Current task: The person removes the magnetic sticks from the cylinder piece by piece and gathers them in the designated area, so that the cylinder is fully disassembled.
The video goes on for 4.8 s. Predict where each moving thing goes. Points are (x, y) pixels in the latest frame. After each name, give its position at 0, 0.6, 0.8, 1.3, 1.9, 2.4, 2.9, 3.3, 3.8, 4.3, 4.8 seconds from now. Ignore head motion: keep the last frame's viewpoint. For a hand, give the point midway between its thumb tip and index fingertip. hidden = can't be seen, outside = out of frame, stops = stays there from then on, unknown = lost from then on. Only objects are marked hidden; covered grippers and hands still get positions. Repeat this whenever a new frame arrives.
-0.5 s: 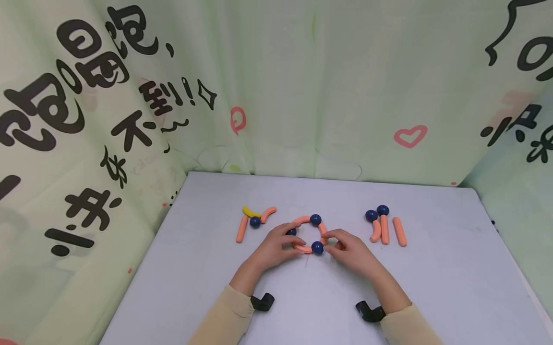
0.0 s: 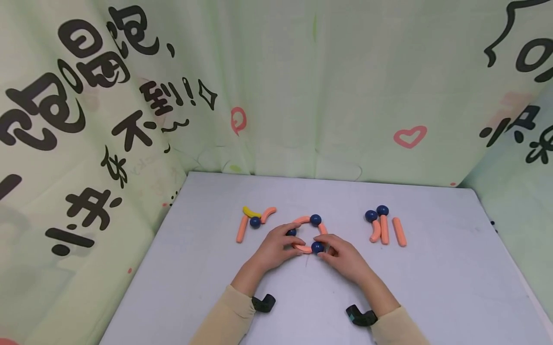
dark blue magnetic ball: (317, 247) (317, 247) (317, 247) (319, 246) (319, 247) (320, 247) (320, 248) (321, 248) (324, 245) (326, 243) (329, 240)
right hand: (322, 244) (321, 245) (320, 245) (322, 244) (322, 244) (322, 243) (322, 244) (321, 244) (303, 243) (307, 242) (310, 245)

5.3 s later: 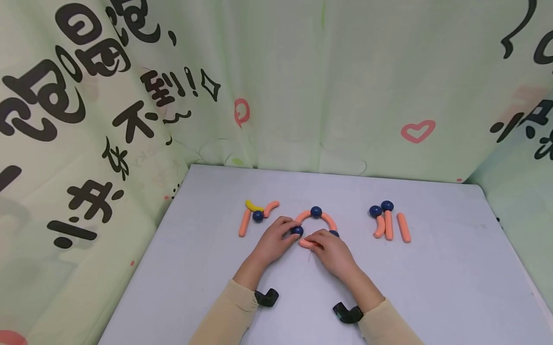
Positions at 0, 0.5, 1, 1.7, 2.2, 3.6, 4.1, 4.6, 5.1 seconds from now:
curved pink magnetic stick: (309, 244) (314, 241) (363, 223) (406, 207) stops
right hand: (314, 240) (318, 239) (367, 221) (407, 207) (406, 211) (351, 224) (337, 234) stops

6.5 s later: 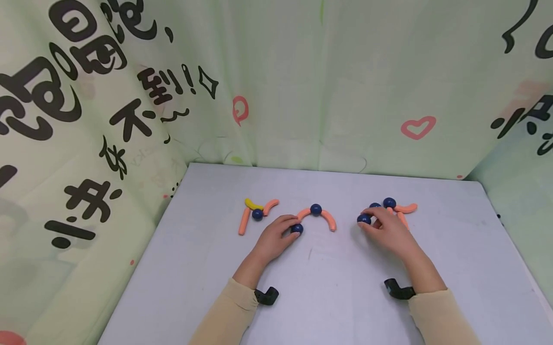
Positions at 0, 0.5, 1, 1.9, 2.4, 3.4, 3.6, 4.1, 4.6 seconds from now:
dark blue magnetic ball: (364, 220) (399, 209) (402, 210) stops
right hand: (365, 217) (399, 206) (404, 206) (403, 206) (403, 203) (349, 205) (340, 207) (330, 209) (327, 212)

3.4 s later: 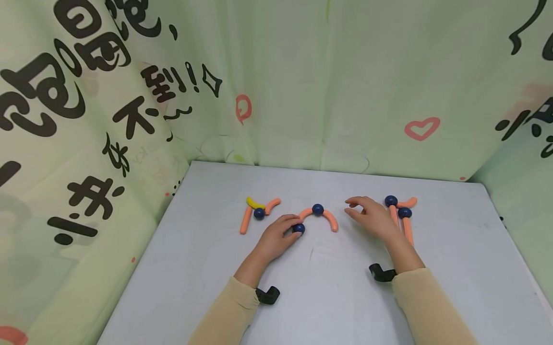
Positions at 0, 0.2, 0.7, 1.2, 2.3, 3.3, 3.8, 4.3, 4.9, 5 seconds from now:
curved pink magnetic stick: (332, 219) (332, 219) (331, 219) (330, 217) (330, 215) (354, 209) (356, 212) (360, 215) stops
right hand: (351, 205) (343, 207) (332, 210) (329, 212) (332, 212) (352, 207) (340, 201) (322, 206) stops

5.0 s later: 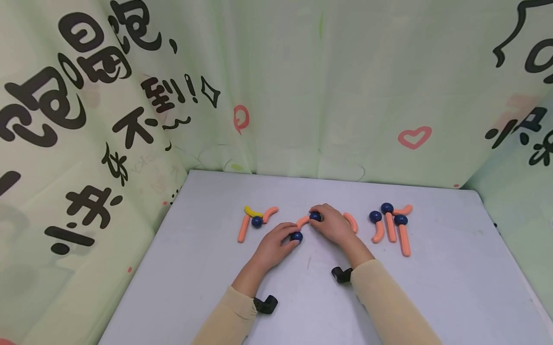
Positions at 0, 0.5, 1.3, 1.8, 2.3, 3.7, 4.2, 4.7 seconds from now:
dark blue magnetic ball: (315, 217) (315, 216) (318, 215) (324, 213) (344, 205) (351, 210) stops
right hand: (316, 214) (316, 216) (318, 214) (325, 211) (346, 203) (315, 213) (306, 222) (305, 224)

